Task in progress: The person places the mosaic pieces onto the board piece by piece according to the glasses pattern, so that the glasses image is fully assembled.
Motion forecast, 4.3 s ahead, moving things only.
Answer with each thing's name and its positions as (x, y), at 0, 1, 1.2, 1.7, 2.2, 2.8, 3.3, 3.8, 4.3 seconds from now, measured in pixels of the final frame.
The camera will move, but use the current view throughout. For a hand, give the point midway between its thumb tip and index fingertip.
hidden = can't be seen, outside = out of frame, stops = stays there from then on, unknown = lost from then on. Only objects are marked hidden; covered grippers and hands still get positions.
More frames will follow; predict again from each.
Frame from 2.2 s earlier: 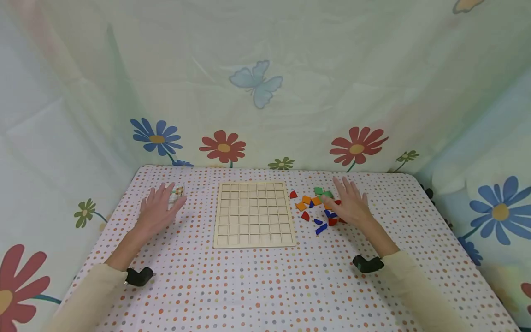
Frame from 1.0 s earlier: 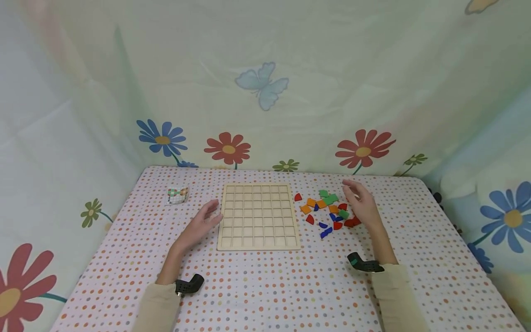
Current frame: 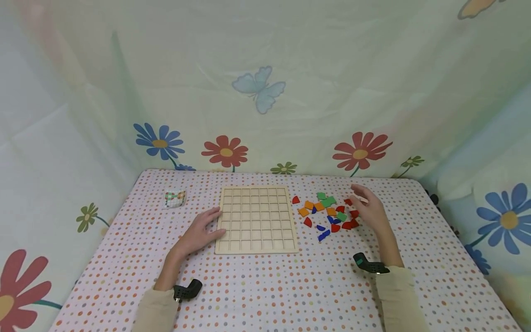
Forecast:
red quarter-circle mosaic piece: hidden (348, 203) (349, 204) (349, 204) (349, 205) (352, 200) (318, 187) (283, 192) (281, 196)
right hand: (362, 188) (359, 203) (359, 205) (360, 206) (360, 206) (361, 201) (329, 188) (293, 194) (290, 199)

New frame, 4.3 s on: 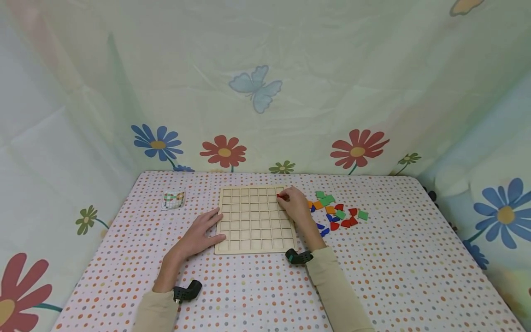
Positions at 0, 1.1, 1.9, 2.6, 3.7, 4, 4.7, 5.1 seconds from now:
orange square mosaic piece: (309, 204) (309, 204) (308, 203) (307, 203) (282, 197) (273, 199) stops
right hand: (289, 198) (291, 198) (309, 196) (317, 205) (292, 198) (282, 200) stops

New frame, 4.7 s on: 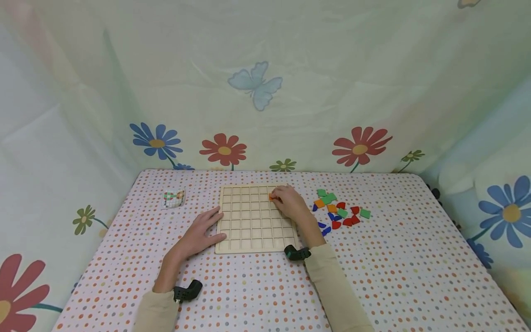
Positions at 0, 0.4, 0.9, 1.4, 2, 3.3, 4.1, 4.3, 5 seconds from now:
red quarter-circle mosaic piece: (296, 197) (296, 197) (296, 197) (296, 197) (295, 199) (300, 200) (298, 193) (279, 194) (264, 198)
right hand: (283, 199) (282, 199) (294, 193) (319, 196) (307, 200) (311, 202) (306, 197) (288, 197) (273, 200)

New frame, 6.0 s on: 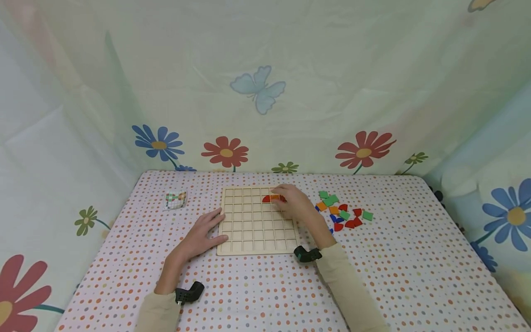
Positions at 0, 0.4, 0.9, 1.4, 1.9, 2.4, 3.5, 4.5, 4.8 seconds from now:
orange square mosaic piece: (306, 211) (306, 211) (306, 211) (305, 211) (306, 211) (295, 200) (266, 207) stops
right hand: (284, 197) (315, 198) (323, 204) (319, 213) (318, 213) (306, 202) (277, 209) stops

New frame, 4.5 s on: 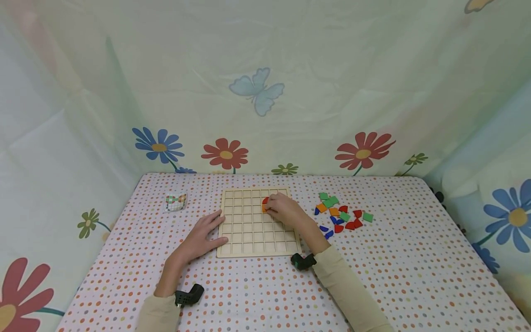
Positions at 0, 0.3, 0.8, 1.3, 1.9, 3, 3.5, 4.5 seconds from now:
red quarter-circle mosaic piece: (311, 223) (311, 223) (311, 223) (311, 223) (309, 222) (310, 222) (309, 221) (296, 210)
right hand: (278, 213) (278, 213) (287, 203) (312, 193) (320, 222) (321, 225) (318, 224) (306, 213)

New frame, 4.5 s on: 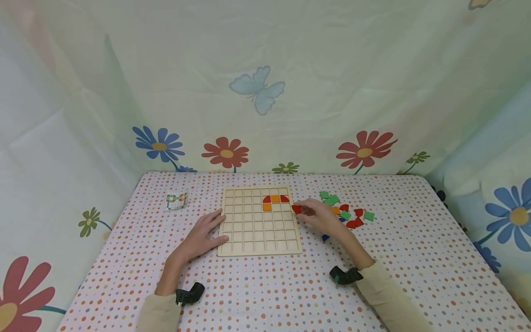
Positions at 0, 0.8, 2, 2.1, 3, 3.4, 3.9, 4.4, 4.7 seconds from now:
red quarter-circle mosaic piece: (297, 209) (270, 217) stops
orange square mosaic piece: (335, 210) (335, 210) (335, 210) (335, 210) (335, 210) (335, 210) (334, 208) (335, 207) (329, 193)
right hand: (306, 212) (279, 219) (280, 220) (281, 218) (342, 199) (346, 208) (344, 209) (344, 208) (339, 196)

